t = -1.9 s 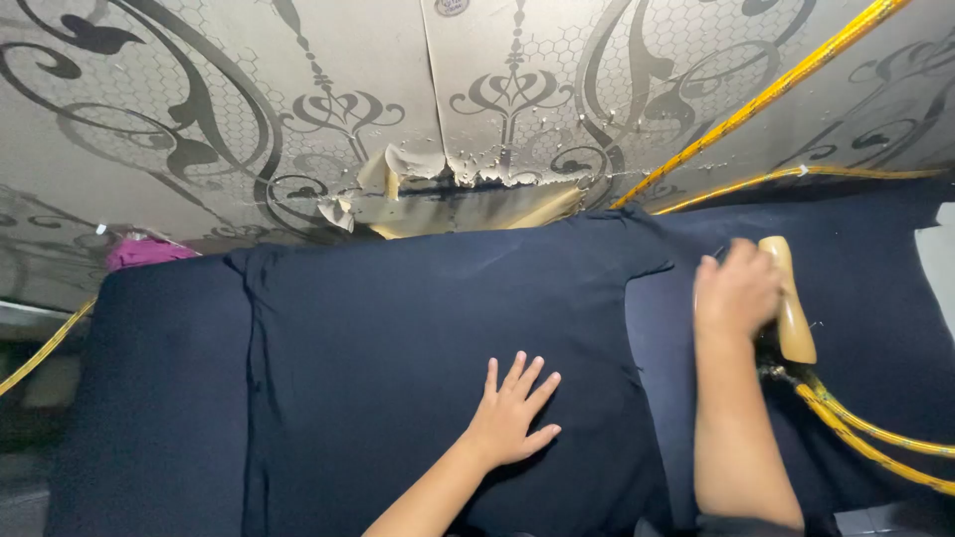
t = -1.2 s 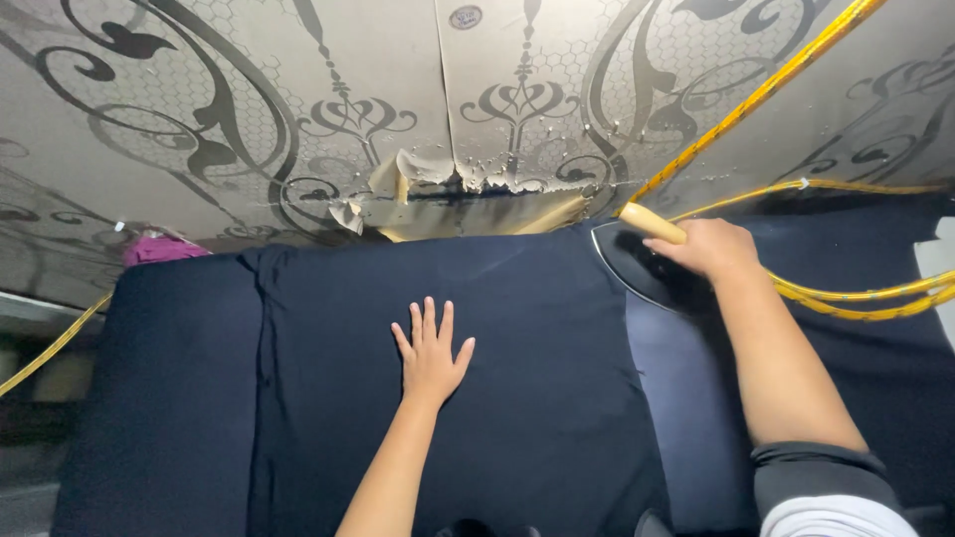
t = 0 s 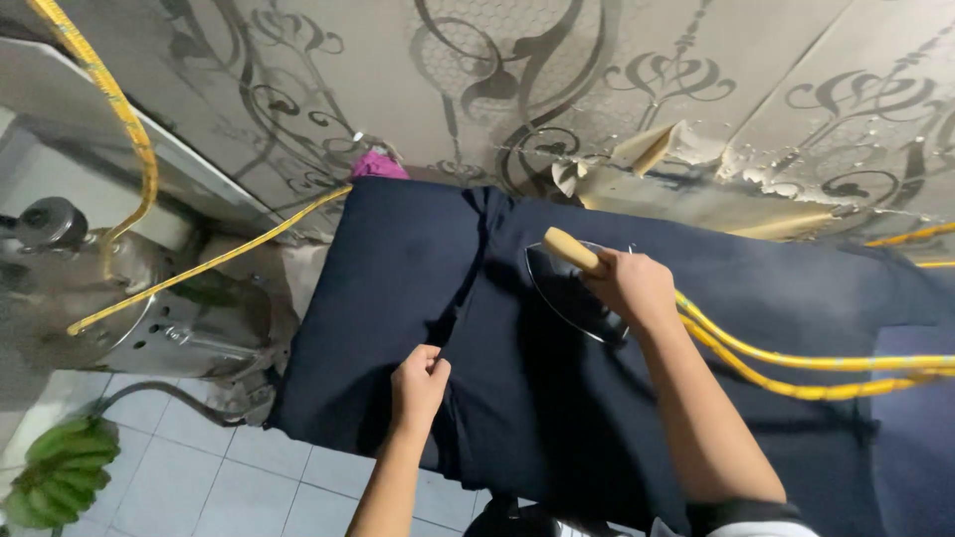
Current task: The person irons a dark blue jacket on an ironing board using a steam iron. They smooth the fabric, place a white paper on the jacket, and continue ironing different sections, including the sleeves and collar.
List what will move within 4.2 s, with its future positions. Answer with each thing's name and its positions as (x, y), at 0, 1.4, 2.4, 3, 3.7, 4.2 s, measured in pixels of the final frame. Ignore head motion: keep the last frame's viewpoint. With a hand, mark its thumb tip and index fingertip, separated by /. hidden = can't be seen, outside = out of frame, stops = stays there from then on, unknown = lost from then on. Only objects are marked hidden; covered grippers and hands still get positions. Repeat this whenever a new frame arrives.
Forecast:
steam iron with wooden handle: (579, 283) (597, 235) (496, 198) (465, 387) (861, 425) outside
dark blue garment: (657, 373) (657, 344) (650, 364) (650, 364) (650, 364) (657, 371)
left hand: (440, 363)/(439, 355) (439, 185)/(430, 183) (465, 417)/(453, 421) (373, 367)/(368, 349) (493, 298)/(476, 272) (478, 220)/(459, 234)
right hand: (588, 284)/(598, 269) (609, 240)/(629, 229) (515, 194)/(534, 203) (475, 383)/(484, 377) (876, 410)/(904, 426) (949, 350)/outside

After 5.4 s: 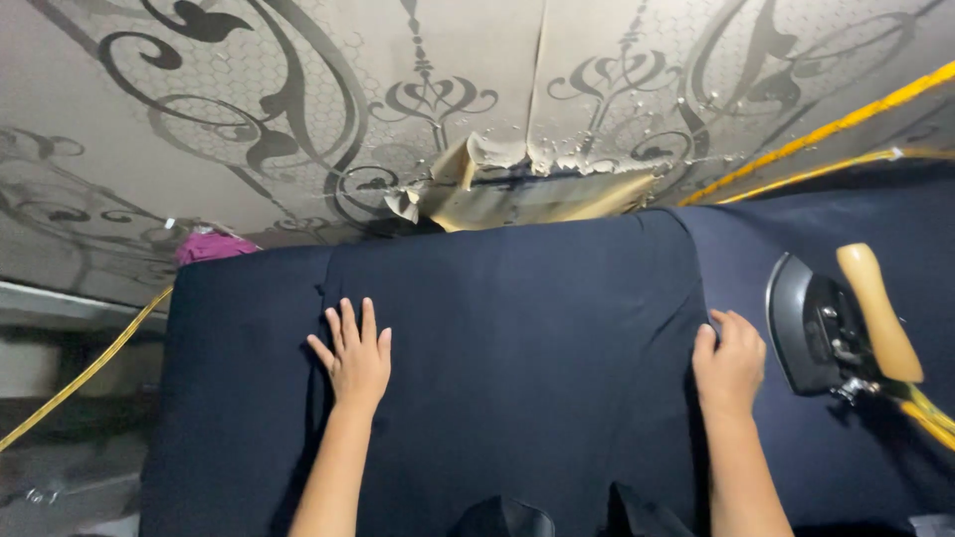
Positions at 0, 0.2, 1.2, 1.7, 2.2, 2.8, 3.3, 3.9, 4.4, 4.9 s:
steam iron with wooden handle: (833, 325) (833, 325) (833, 325) (807, 314) (500, 372) (332, 492) (610, 394) (757, 332) (803, 309) (803, 309)
dark blue garment: (515, 373) (512, 375) (525, 373) (525, 373) (516, 371) (475, 387) (475, 387) (507, 383) (509, 353) (510, 350)
left hand: (387, 332)/(369, 303) (504, 376)/(489, 334) (590, 435)/(578, 376) (393, 419)/(389, 385) (338, 436)/(327, 459) (223, 477)/(215, 466) (417, 395)/(394, 361) (335, 304)/(314, 305) (273, 210)/(274, 220) (322, 238)/(306, 221)
right hand: (707, 328)/(715, 315) (711, 395)/(720, 409) (655, 284)/(684, 251) (821, 286)/(842, 300) (519, 352)/(545, 359) (349, 483)/(375, 466) (624, 386)/(654, 390) (771, 317)/(829, 326) (721, 193)/(729, 196) (682, 193)/(694, 180)

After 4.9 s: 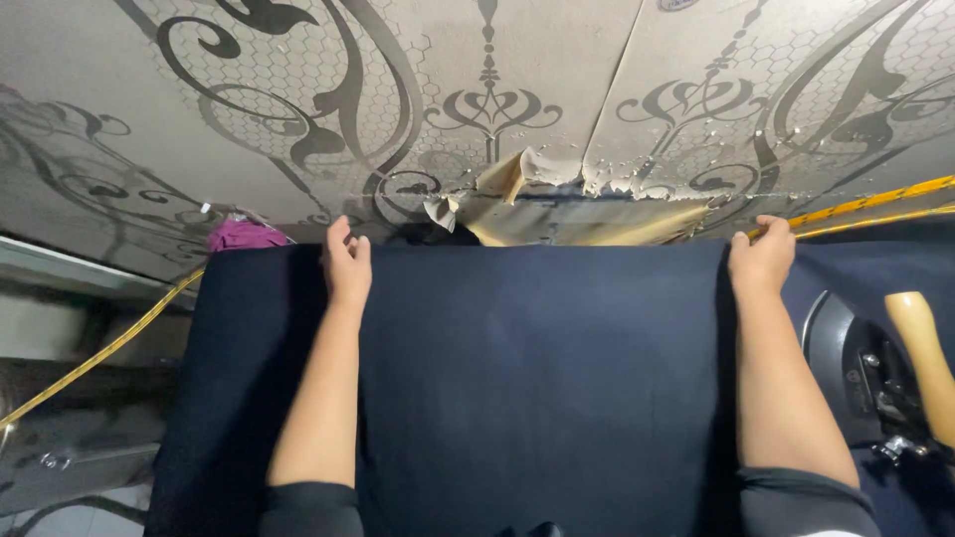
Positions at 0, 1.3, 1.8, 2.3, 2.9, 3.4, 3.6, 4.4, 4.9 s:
steam iron with wooden handle: (873, 370) (873, 370) (831, 371) (603, 407) (508, 484) (396, 345) (323, 458) outside (686, 401)
dark blue garment: (549, 380) (542, 406) (542, 406) (542, 406) (539, 406) (508, 425) stops
left hand: (366, 239)/(351, 220) (589, 520)/(589, 455) (467, 423)/(449, 386) (344, 420)/(328, 405) (348, 464)/(331, 463) (328, 487)/(310, 457) (299, 488)/(281, 459) (263, 318)/(262, 309) (347, 336)/(328, 315)
right hand: (742, 236)/(756, 224) (690, 452)/(728, 421) (850, 367)/(874, 389) (620, 397)/(649, 402) (525, 469)/(555, 463) (412, 331)/(428, 328) (354, 424)/(374, 417) (314, 510)/(334, 490) (691, 410)/(729, 392)

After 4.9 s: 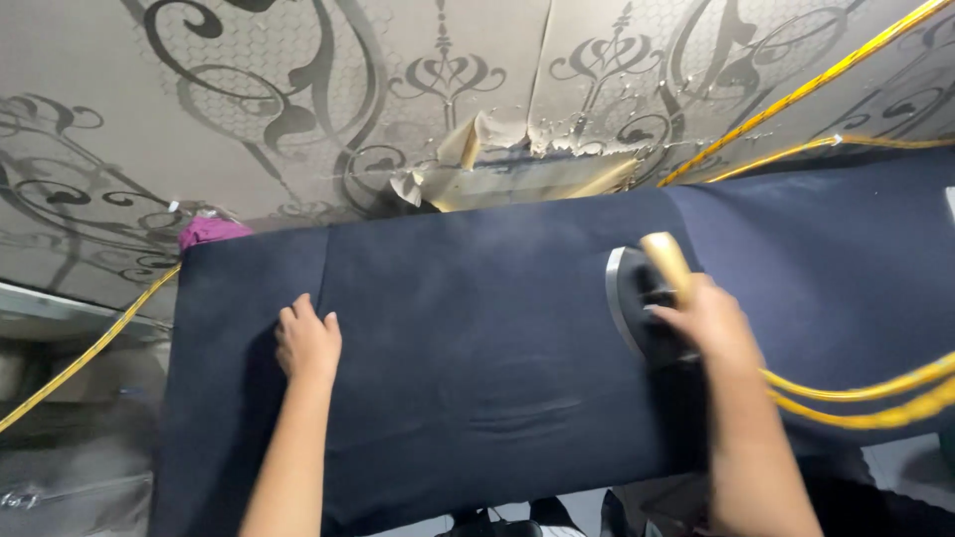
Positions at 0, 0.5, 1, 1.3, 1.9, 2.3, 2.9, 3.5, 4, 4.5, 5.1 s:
steam iron with wooden handle: (651, 298) (794, 242) (794, 242) (794, 242) (794, 242) (794, 242) (774, 251) (667, 276) (574, 258) (650, 216) (453, 231)
dark blue garment: (507, 351) (525, 347) (529, 300) (523, 336) (515, 345) (518, 335) stops
left hand: (331, 317)/(308, 301) (314, 301)/(308, 306) (269, 201)/(268, 200) (359, 274)/(338, 253) (540, 391)/(524, 344) (552, 407)/(537, 352) (432, 339)/(396, 307) (384, 327)/(347, 303) (372, 305)/(340, 278) (372, 280)/(346, 250) (331, 413)/(304, 419)
right hand: (657, 315)/(686, 294) (709, 244)/(740, 237) (707, 122)/(718, 123) (660, 205)/(673, 200) (728, 354)/(743, 364) (673, 342)/(695, 317) (782, 248)/(809, 245) (676, 275)/(696, 275) (585, 254)/(592, 244) (659, 217)/(678, 217) (459, 223)/(482, 221)

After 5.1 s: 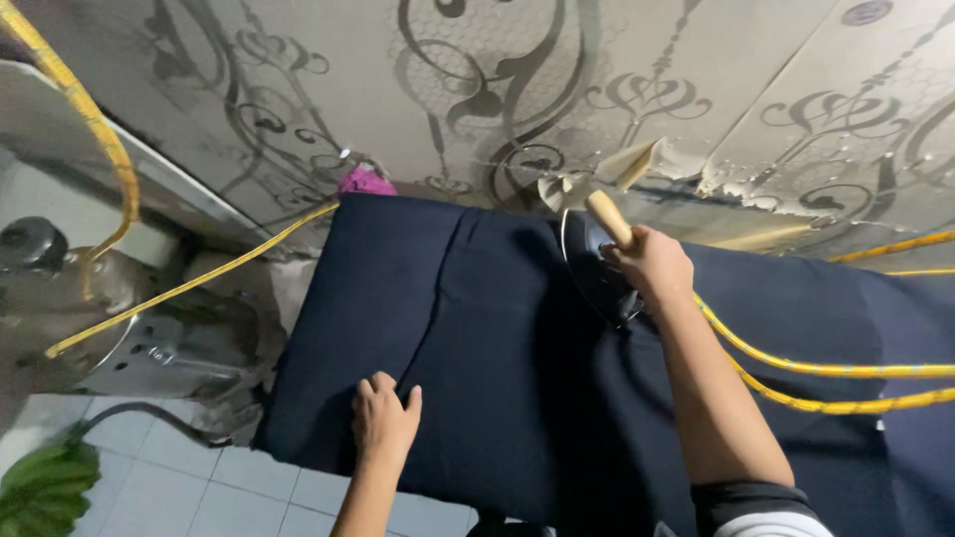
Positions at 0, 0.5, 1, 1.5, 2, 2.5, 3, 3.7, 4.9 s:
steam iron with wooden handle: (604, 261) (455, 412) (646, 434) (939, 452) outside outside outside (480, 290) (948, 412)
dark blue garment: (642, 380) (642, 380) (642, 380) (642, 380) (643, 379) (645, 340) (645, 340) (626, 338) (623, 338)
left hand: (418, 387)/(393, 384) (344, 396)/(337, 385) (470, 351)/(456, 314) (434, 289)/(413, 278) (423, 214)/(419, 218) (477, 273)/(456, 243) (414, 356)/(399, 349) (393, 359)/(388, 355) (436, 276)/(418, 264)
right hand: (606, 251)/(629, 255) (457, 398)/(470, 398) (657, 442)/(679, 431) outside (891, 307)/(914, 311) (843, 312)/(880, 301) outside (476, 280)/(493, 275) outside

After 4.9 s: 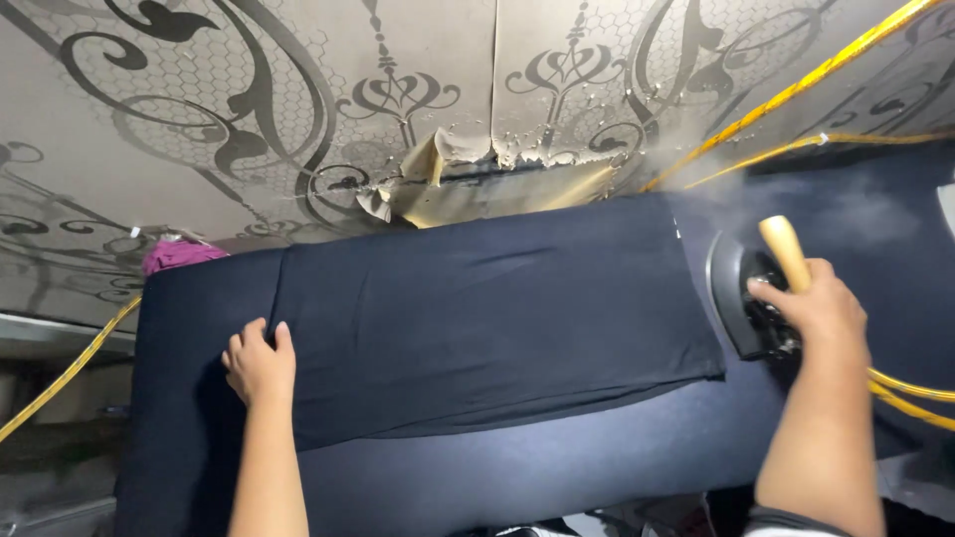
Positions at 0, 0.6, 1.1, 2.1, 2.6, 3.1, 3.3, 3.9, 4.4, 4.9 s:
steam iron with wooden handle: (754, 291) (786, 274) (786, 274) (786, 274) (786, 274) (786, 274) (786, 274) (781, 272) (711, 321) (661, 270)
dark blue garment: (492, 321) (471, 327) (491, 382) (477, 373) (478, 392) (457, 390) (470, 375) (487, 365) (494, 376) (502, 373)
left hand: (283, 327)/(263, 321) (225, 392)/(228, 392) (216, 428)/(207, 449) (313, 415)/(289, 420) (296, 476)/(265, 469) (571, 316)/(571, 284) (576, 298)/(580, 277) (659, 266)/(661, 244) (532, 249)/(529, 245) (537, 238)/(529, 232)
right hand: (755, 288)/(801, 279) (670, 238)/(673, 241) unknown

